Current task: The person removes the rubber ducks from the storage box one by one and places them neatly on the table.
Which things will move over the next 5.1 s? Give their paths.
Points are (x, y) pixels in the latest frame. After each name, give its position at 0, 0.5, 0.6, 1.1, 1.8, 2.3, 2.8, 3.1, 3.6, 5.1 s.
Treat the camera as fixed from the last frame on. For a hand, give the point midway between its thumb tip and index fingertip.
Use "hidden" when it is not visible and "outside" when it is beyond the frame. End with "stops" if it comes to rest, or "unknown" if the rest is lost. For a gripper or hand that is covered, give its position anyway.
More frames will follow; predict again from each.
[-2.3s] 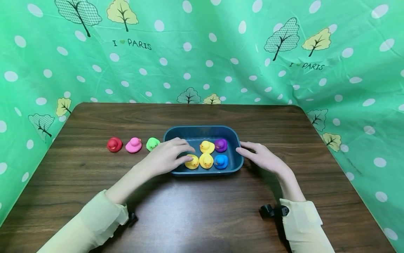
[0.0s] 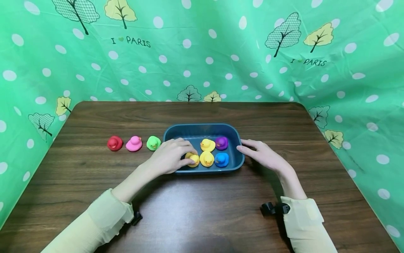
yellow rubber duck: (193, 160) (192, 159) (192, 158) (192, 157) (188, 149) (178, 143) (165, 141) (155, 142) (147, 146) (152, 162)
left hand: (202, 160) (202, 160) (202, 159) (202, 157) (197, 149) (185, 144) (172, 141) (162, 143) (153, 146) (159, 161)

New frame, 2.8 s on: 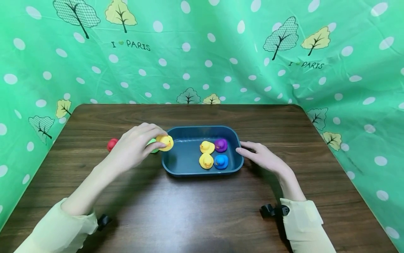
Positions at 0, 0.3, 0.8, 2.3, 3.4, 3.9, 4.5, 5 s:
yellow rubber duck: (165, 143) (156, 144) (146, 147) (152, 164) stops
left hand: (172, 143) (161, 145) (153, 148) (159, 163) (160, 162) (169, 150) (195, 141) (204, 140)

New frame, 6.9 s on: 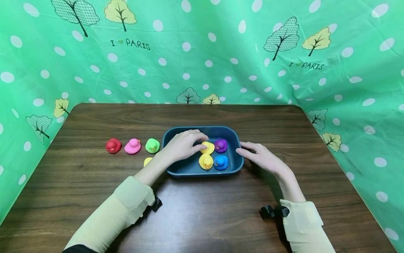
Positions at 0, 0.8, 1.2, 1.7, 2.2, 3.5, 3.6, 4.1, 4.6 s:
yellow rubber duck: (208, 148) (207, 147) (207, 148) (207, 147) (207, 147) (197, 141) (194, 139) (173, 139) (153, 139)
left hand: (214, 145) (214, 145) (214, 146) (214, 146) (214, 145) (202, 138) (199, 138) (178, 138) (156, 138)

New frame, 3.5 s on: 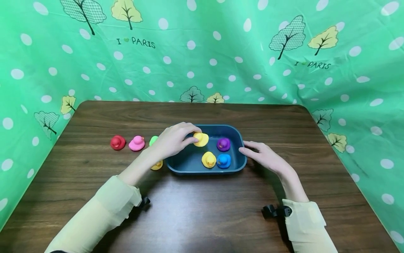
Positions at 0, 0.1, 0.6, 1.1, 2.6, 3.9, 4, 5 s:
yellow rubber duck: (201, 139) (198, 138) (177, 136) (157, 137) (134, 157) stops
left hand: (206, 137) (203, 136) (182, 136) (160, 136) (137, 157) (147, 148) (149, 147) (202, 144)

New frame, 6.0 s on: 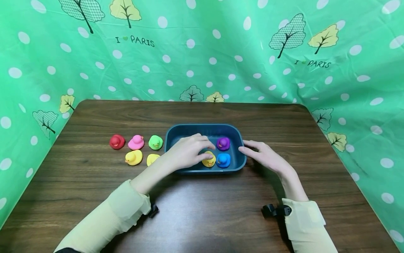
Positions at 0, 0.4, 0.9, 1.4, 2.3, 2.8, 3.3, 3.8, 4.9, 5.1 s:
yellow rubber duck: (209, 160) (209, 160) (209, 159) (209, 159) (209, 158) (205, 153) (195, 148) (178, 143) (133, 139) (127, 141)
left hand: (220, 155) (221, 156) (221, 159) (220, 160) (220, 158) (216, 155) (205, 149) (185, 145) (137, 140) (133, 141)

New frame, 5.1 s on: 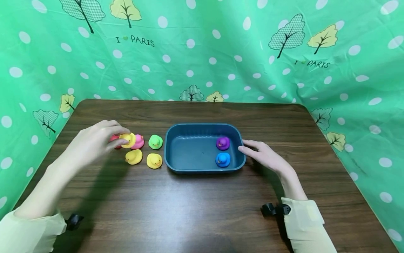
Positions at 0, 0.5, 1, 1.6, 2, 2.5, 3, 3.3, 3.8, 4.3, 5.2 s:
yellow rubber duck: (128, 140) (114, 147) (113, 155) (115, 158) stops
left hand: (133, 141) (121, 148) (120, 155) (121, 158) (121, 157) (131, 147) (155, 141) (174, 140) (201, 143) (222, 145) (234, 150)

